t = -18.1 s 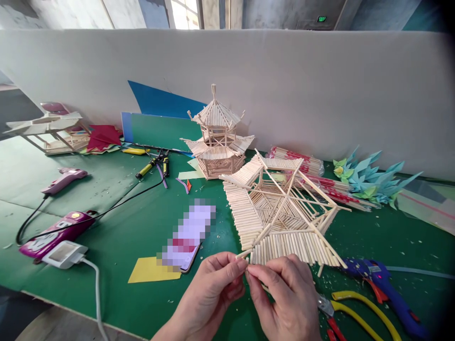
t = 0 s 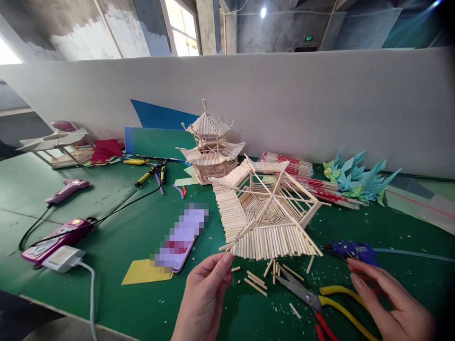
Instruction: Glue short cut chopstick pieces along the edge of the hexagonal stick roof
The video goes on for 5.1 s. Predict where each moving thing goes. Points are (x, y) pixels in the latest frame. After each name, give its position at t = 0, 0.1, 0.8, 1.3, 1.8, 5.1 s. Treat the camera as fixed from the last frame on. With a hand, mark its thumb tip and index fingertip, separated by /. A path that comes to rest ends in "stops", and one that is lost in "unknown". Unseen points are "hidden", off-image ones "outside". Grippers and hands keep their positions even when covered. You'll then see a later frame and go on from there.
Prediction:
pile of short cut chopstick pieces: (266, 275) (266, 275) (266, 275) (266, 275) (266, 275) (339, 306)
left hand: (232, 255)/(235, 262) (229, 257)/(235, 262) (228, 233)/(226, 218) (242, 237)/(245, 223) (236, 225)/(247, 226) outside
right hand: (356, 282)/(351, 266) (356, 281)/(350, 264) (312, 214)/(311, 205) (306, 220)/(303, 212) (333, 242)/(323, 228) unknown

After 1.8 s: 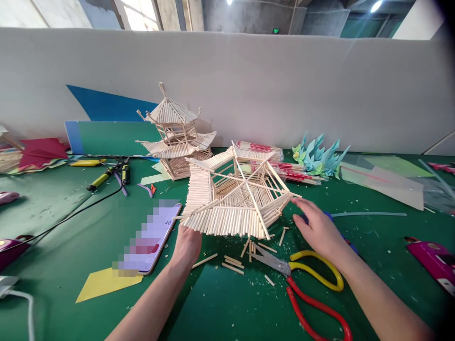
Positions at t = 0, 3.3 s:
pile of short cut chopstick pieces: (242, 256) (303, 269)
left hand: (206, 215)/(218, 215) (305, 310)/(305, 299)

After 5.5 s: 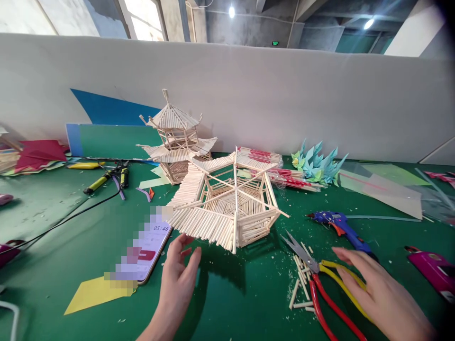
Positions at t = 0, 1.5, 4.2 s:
hexagonal stick roof structure: (229, 201) (228, 202) (245, 221)
left hand: (199, 247)/(195, 238) (196, 236)/(196, 224) (178, 258)/(177, 252)
right hand: (337, 269)/(332, 251) (277, 215)/(274, 204) (324, 289)/(321, 274)

